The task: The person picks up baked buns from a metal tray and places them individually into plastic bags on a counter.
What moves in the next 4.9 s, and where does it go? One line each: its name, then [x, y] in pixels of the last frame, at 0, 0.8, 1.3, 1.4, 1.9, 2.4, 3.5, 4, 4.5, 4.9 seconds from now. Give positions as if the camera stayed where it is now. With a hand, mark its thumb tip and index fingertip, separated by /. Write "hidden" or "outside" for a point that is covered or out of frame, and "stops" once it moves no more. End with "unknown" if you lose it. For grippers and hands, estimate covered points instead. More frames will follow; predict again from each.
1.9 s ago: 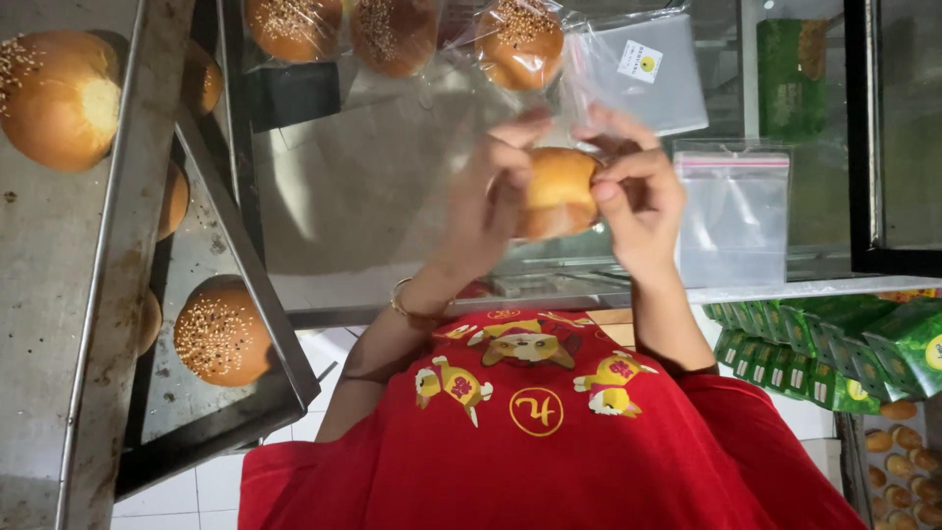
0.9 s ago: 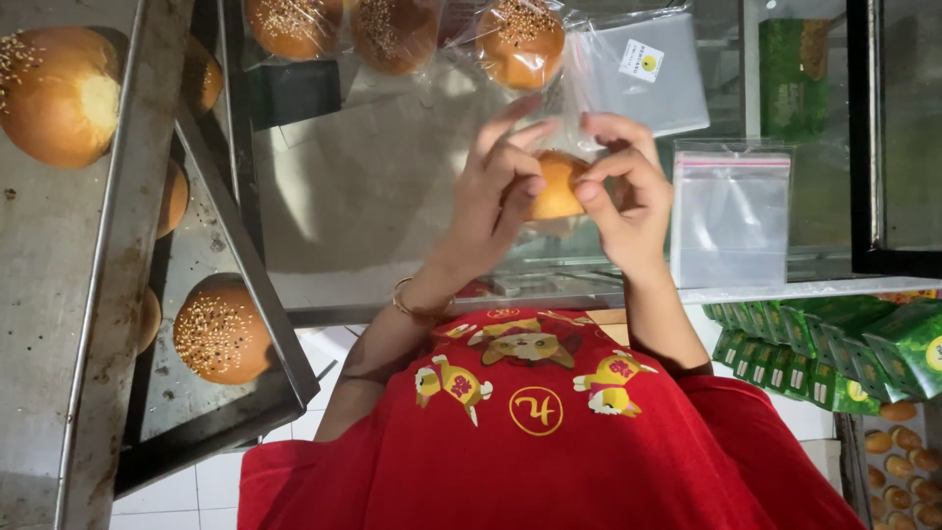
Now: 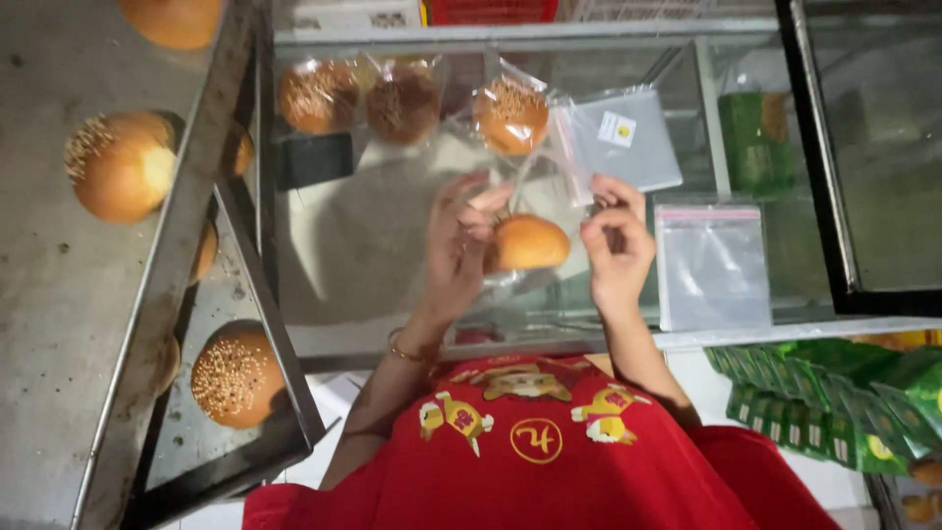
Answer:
sesame bun in clear plastic bag: [528, 243] [541, 274] [509, 273] [514, 261] [502, 267] [504, 272] [510, 270] [513, 270] [506, 261] [497, 259]
left hand: [495, 230]/[502, 220] [526, 262]/[533, 253] [445, 210]/[455, 201] [446, 212]/[453, 194] [472, 219]/[497, 209] [463, 227]/[483, 209] [471, 221]/[477, 206] [482, 230]/[478, 212] [465, 227]/[466, 212] [449, 226]/[449, 201]
right hand: [578, 226]/[583, 227] [532, 279]/[534, 265] [540, 241]/[525, 231] [548, 229]/[531, 221] [557, 217]/[525, 221] [540, 223]/[531, 226] [504, 217]/[498, 197] [488, 218]/[489, 207] [579, 157]/[568, 158] [705, 150]/[694, 157]

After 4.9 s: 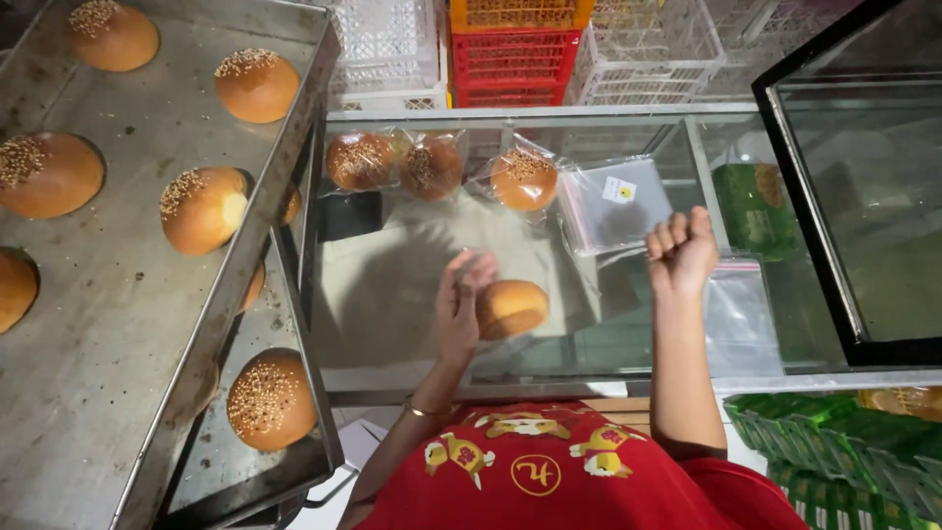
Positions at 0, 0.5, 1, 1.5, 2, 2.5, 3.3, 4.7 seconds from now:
sesame bun in clear plastic bag: [511, 308] [498, 265] [511, 263] [520, 296] [514, 293] [501, 249] [497, 249] [500, 265]
left hand: [466, 277]/[467, 255] [498, 284]/[482, 249] [554, 313]/[536, 260] [492, 249]/[505, 229] [473, 251]/[483, 255] [456, 232]/[456, 229] [454, 259]/[451, 252] [469, 300]/[456, 295]
right hand: [704, 209]/[694, 215] [508, 326]/[519, 268] [540, 284]/[550, 245] [559, 282]/[541, 247] [561, 254]/[554, 249] [567, 227]/[557, 226] [556, 247]/[557, 254] [553, 275]/[571, 267]

